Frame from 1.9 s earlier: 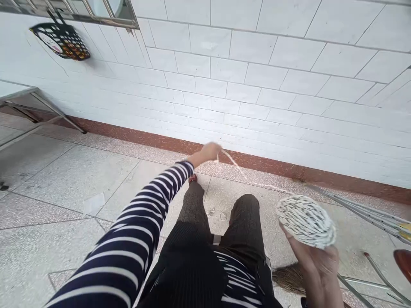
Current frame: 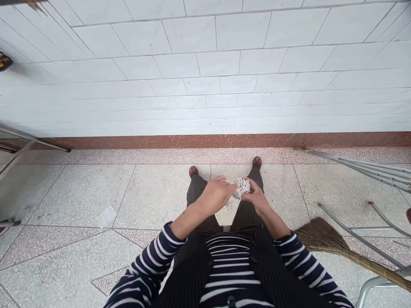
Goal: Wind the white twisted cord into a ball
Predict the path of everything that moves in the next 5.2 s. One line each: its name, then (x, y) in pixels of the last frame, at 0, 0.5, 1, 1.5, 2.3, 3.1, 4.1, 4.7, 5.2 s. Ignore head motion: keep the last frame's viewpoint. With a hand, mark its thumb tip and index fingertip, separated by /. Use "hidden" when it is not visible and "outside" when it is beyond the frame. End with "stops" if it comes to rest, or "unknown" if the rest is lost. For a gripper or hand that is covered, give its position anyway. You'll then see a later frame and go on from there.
white twisted cord ball: (241, 187) (237, 192) (240, 197) (244, 194) (241, 203) (277, 178) (239, 182) (232, 203) (255, 158)
left hand: (234, 193)/(236, 197) (233, 188)/(234, 191) (230, 187)/(232, 191) (232, 211)/(228, 219) (222, 182)/(225, 184) (221, 182)/(224, 181) (243, 185)/(243, 183) (231, 180)/(234, 183) (238, 187)/(237, 195)
right hand: (242, 193)/(244, 178) (235, 199)/(240, 183) (240, 214)/(243, 184) (242, 202)/(244, 185) (244, 223)/(236, 187) (277, 197)/(275, 159) (237, 198)/(240, 170) (237, 218)/(233, 192) (248, 171)/(259, 152)

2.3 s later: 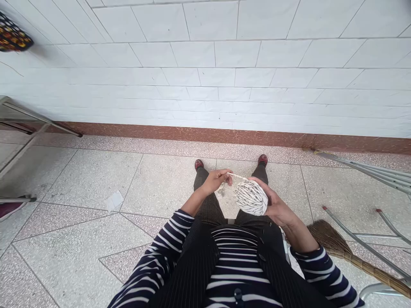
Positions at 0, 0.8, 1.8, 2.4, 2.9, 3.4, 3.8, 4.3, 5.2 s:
white twisted cord ball: (251, 197) (291, 174) (250, 176) (241, 196) (268, 153) (274, 146) (243, 198) (269, 166) (272, 160)
left hand: (232, 174)/(234, 177) (230, 176)/(232, 175) (252, 179)/(253, 178) (241, 174)/(244, 177) (248, 181)/(246, 189) (240, 195)/(232, 205) (240, 176)/(237, 182) (238, 173)/(240, 175) (229, 174)/(231, 166)
right hand: (255, 215)/(248, 180) (295, 191)/(292, 154) (249, 191)/(254, 163) (246, 211)/(242, 186) (260, 166)/(272, 148) (267, 158)/(284, 137) (249, 210)/(243, 185) (271, 181)/(264, 152) (276, 183)/(269, 139)

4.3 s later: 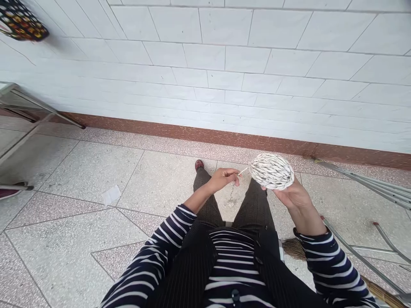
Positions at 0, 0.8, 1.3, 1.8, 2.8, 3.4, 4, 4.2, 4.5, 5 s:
white twisted cord ball: (272, 171) (276, 165) (275, 140) (295, 139) (259, 180) (276, 141) (408, 13) (280, 116) (262, 130) (244, 184)
left hand: (240, 176)/(242, 178) (231, 176)/(233, 168) (245, 182)/(243, 189) (232, 192)/(233, 194) (233, 173)/(232, 178) (243, 166)/(245, 173) (236, 151)/(240, 154) (247, 156)/(251, 144) (251, 165)/(250, 177) (238, 167)/(233, 175)
right hand: (274, 186)/(268, 156) (281, 188)/(276, 144) (268, 156)/(284, 128) unknown

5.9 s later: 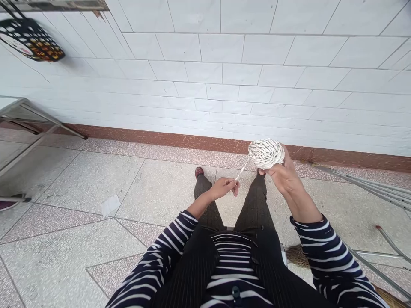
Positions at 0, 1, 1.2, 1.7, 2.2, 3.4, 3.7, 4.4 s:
white twisted cord ball: (266, 154) (263, 148) (247, 181) (251, 180) (253, 164) (254, 172) (245, 185) (265, 148)
left hand: (239, 182)/(238, 191) (247, 185)/(242, 196) (239, 180)/(236, 186) (237, 175)/(240, 179) (237, 187)/(233, 194) (240, 177)/(237, 186) (238, 176)/(241, 179) (242, 189)/(238, 199)
right hand: (264, 165)/(272, 144) (258, 161)/(269, 140) (247, 190)/(244, 171) (256, 194)/(252, 168) (250, 175)/(255, 156) (253, 184)/(254, 164) (249, 198)/(246, 168) (256, 160)/(269, 137)

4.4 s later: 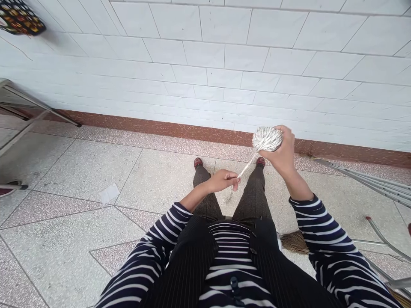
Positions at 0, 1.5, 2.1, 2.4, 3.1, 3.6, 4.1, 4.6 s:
white twisted cord ball: (267, 139) (240, 185) (260, 155) (239, 187) (255, 168) (243, 182) (249, 169) (248, 174)
left hand: (242, 181)/(237, 190) (240, 169)/(240, 173) (234, 192)/(230, 199) (237, 171)/(232, 177) (239, 182)/(234, 189) (236, 170)/(236, 174) (233, 176)/(233, 182) (240, 181)/(234, 188)
right hand: (258, 152)/(272, 128) (243, 199)/(240, 174) (254, 165)/(265, 149) (243, 196)/(240, 177) (250, 177)/(257, 160) (248, 193)/(245, 171) (249, 181)/(252, 158) (243, 183)/(249, 168)

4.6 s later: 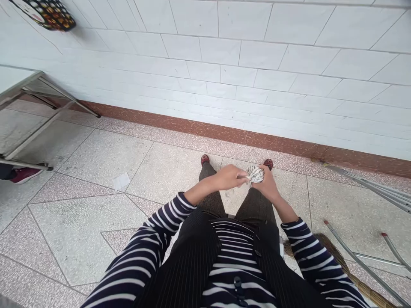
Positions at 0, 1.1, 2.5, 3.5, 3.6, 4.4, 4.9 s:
white twisted cord ball: (255, 175) (260, 165) (249, 186) (241, 175) (241, 170) (235, 136) hidden
left hand: (246, 180)/(239, 187) (244, 192)/(238, 200) (241, 202)/(236, 211) (235, 195)/(232, 200) (234, 189)/(231, 195) (240, 158)/(237, 164) (244, 189)/(240, 195)
right hand: (249, 183)/(256, 168) (254, 173)/(266, 159) (246, 193)/(255, 179) (244, 175)/(239, 176) (245, 170)/(239, 171) (243, 173)/(243, 173) (240, 177)/(239, 179)

